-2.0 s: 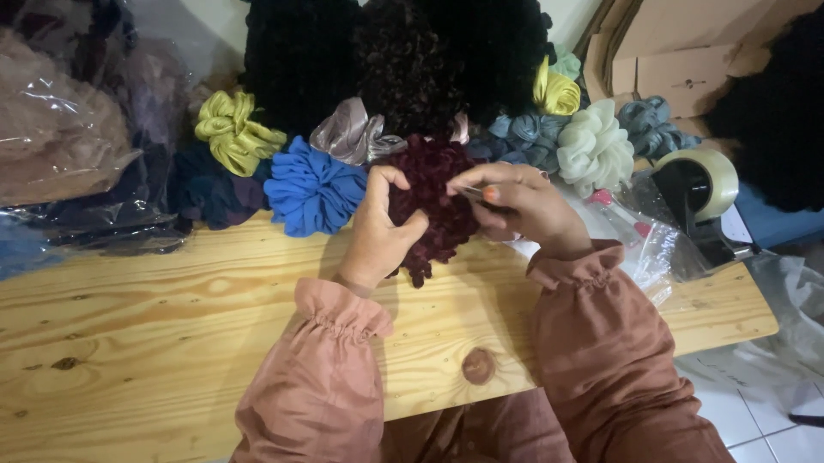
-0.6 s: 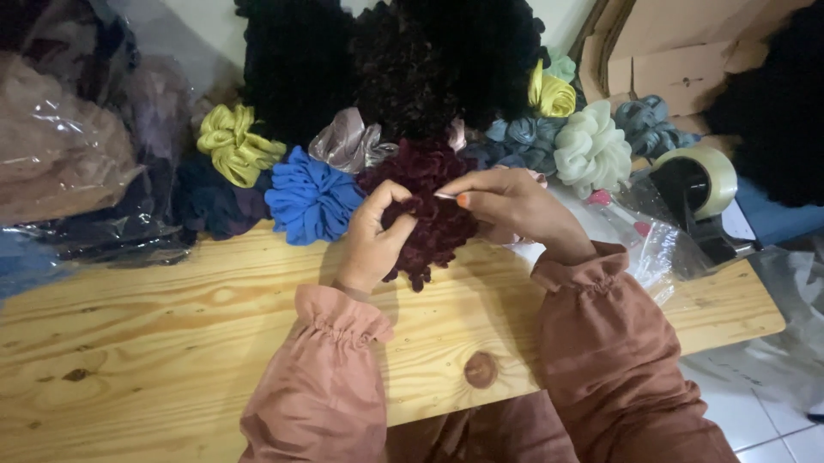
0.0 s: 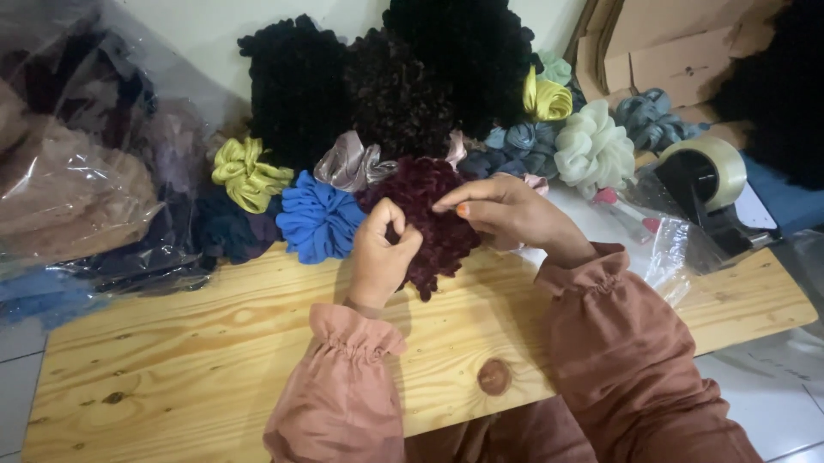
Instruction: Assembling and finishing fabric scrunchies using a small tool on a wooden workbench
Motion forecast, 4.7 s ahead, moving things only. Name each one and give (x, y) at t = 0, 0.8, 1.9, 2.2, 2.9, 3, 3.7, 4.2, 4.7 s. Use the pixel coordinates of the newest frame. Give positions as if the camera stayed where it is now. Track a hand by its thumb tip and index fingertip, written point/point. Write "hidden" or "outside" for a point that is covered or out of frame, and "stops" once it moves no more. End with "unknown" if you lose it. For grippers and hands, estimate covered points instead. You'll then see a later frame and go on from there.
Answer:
burgundy ruffled scrunchie: (426, 221) (425, 222) (418, 218) (424, 222) (399, 202) (396, 202) (416, 213) stops
small metal thread snips: (455, 210) (442, 230) (455, 236) (441, 223) (460, 233) (464, 233) (444, 216) (445, 222) (449, 214)
left hand: (415, 227)/(399, 231) (404, 217)/(392, 204) (414, 221)/(391, 179) (419, 229)/(399, 182) (387, 206)/(355, 173) (380, 204)/(346, 173) (410, 216)/(384, 189) (407, 221)/(409, 211) (433, 220)/(411, 227)
right hand: (459, 209)/(440, 209) (452, 231)/(432, 221) (472, 233)/(437, 219) (457, 225)/(428, 216) (471, 239)/(446, 213) (475, 232)/(448, 208) (460, 222)/(432, 211) (461, 224)/(430, 213) (463, 217)/(433, 211)

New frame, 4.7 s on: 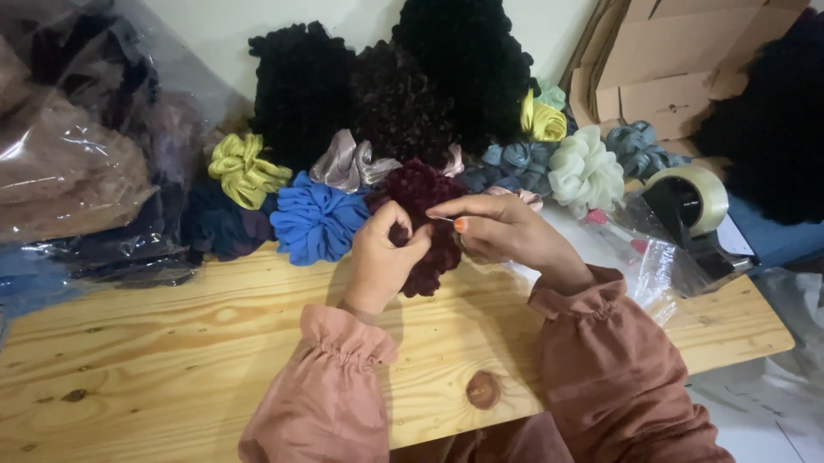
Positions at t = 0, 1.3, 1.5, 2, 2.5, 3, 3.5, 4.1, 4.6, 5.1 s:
small metal thread snips: (449, 220) (448, 222) (451, 225) (451, 215) (448, 221) (442, 223) (455, 218) (445, 232) (436, 239) (445, 220)
left hand: (431, 228)/(408, 233) (424, 225)/(398, 214) (400, 218)/(389, 209) (392, 228)/(390, 213) (417, 231)/(416, 219) (413, 230)/(403, 227) (407, 226)/(388, 207) (414, 215)/(394, 208) (394, 207)/(392, 194) (426, 228)/(405, 198)
right hand: (463, 224)/(433, 216) (460, 225)/(430, 223) (461, 228)/(433, 221) (468, 218)/(441, 213) (462, 224)/(433, 213) (458, 225)/(431, 218) (468, 224)/(441, 212) (459, 233)/(427, 224) (453, 243)/(428, 229) (457, 222)/(432, 216)

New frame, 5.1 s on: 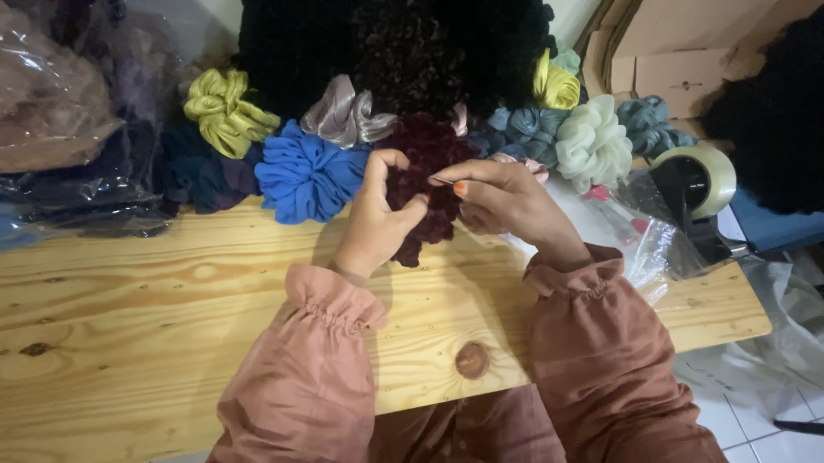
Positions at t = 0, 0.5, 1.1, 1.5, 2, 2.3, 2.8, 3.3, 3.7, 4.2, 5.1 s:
small metal thread snips: (449, 184) (451, 183) (455, 180) (445, 191) (447, 188) (461, 188) (466, 170) (463, 188) (462, 183) (451, 183) (474, 177)
left hand: (425, 192)/(405, 157) (412, 175)/(397, 166) (392, 190)/(384, 166) (399, 177)/(378, 168) (410, 191)/(385, 169) (406, 190)/(384, 144) (413, 194)/(407, 176) (426, 184)/(392, 182) (403, 189)/(380, 172) (409, 176)/(392, 184) (402, 186)/(393, 172)
right hand: (462, 187)/(436, 178) (462, 189)/(434, 178) (466, 185)/(439, 175) (460, 199)/(430, 186) (459, 193)/(433, 183) (470, 193)/(436, 177) (479, 174)/(449, 161) (473, 192)/(446, 184) (475, 188)/(448, 175) (463, 185)/(439, 173) (486, 186)/(457, 151)

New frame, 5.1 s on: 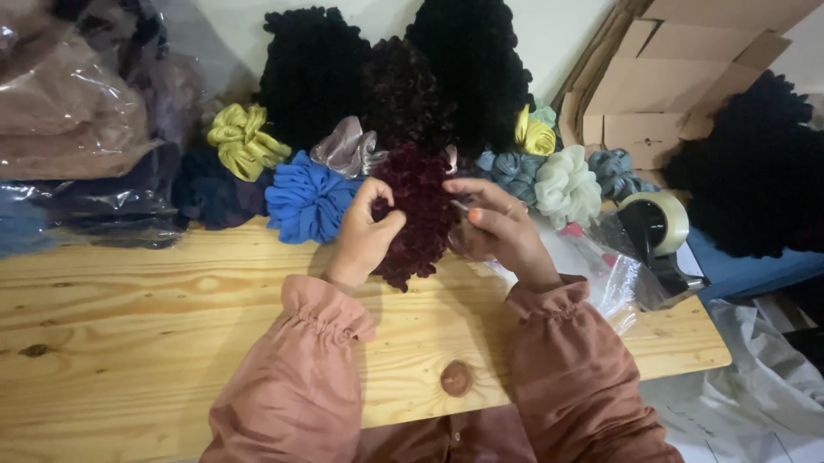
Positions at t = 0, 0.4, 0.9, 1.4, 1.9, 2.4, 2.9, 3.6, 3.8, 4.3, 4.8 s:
small metal thread snips: (462, 208) (436, 238) (448, 215) (444, 216) (442, 217) (445, 212) (444, 222) (439, 228) (449, 218) (456, 220) (443, 218)
left hand: (398, 215)/(391, 202) (409, 207)/(387, 205) (397, 219)/(386, 203) (394, 221)/(402, 198) (414, 210)/(397, 216) (407, 211)/(390, 181) (395, 214)/(396, 199) (401, 204)/(396, 218) (412, 219)/(398, 217) (416, 238)/(406, 216) (422, 244)/(413, 222)
right hand: (472, 216)/(448, 185) (446, 244)/(427, 221) (457, 219)/(433, 207) (458, 220)/(433, 204) (450, 220)/(428, 209) (456, 216)/(435, 186) (455, 224)/(434, 211) (450, 230)/(430, 213) (462, 222)/(437, 210) (464, 224)/(439, 210) (453, 222)/(434, 212)

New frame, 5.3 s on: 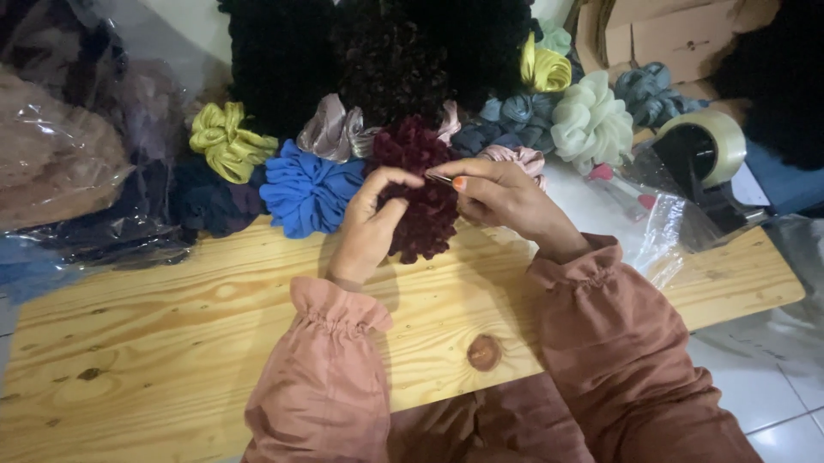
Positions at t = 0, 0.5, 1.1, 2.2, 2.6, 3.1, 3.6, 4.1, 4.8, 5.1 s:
small metal thread snips: (447, 180) (440, 190) (444, 186) (449, 181) (445, 181) (437, 193) (451, 179) (443, 188) (453, 185) (443, 193)
left hand: (404, 199)/(419, 178) (415, 195)/(395, 192) (416, 194)/(398, 165) (413, 205)/(403, 189) (411, 202)/(401, 183) (399, 194)/(375, 143) (402, 203)/(379, 161) (417, 198)/(399, 175) (407, 202)/(402, 158) (407, 198)/(403, 182)

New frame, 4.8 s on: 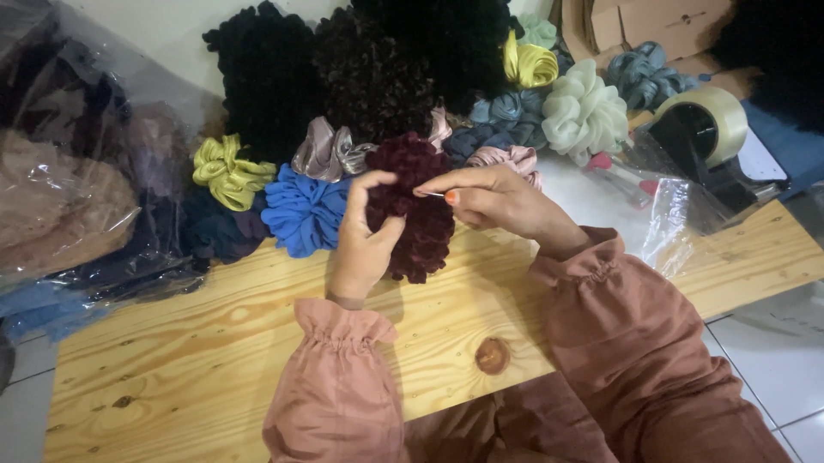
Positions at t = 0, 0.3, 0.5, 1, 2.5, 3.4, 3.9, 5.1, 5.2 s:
small metal thread snips: (439, 194) (431, 203) (443, 195) (435, 193) (426, 207) (434, 205) (433, 195) (428, 202) (432, 204)
left hand: (398, 214)/(389, 173) (398, 210)/(392, 196) (396, 201)/(390, 206) (410, 224)/(398, 204) (397, 202)/(373, 163) (410, 203)/(392, 205) (414, 215)/(394, 208) (396, 205)/(368, 205) (397, 208)/(370, 205)

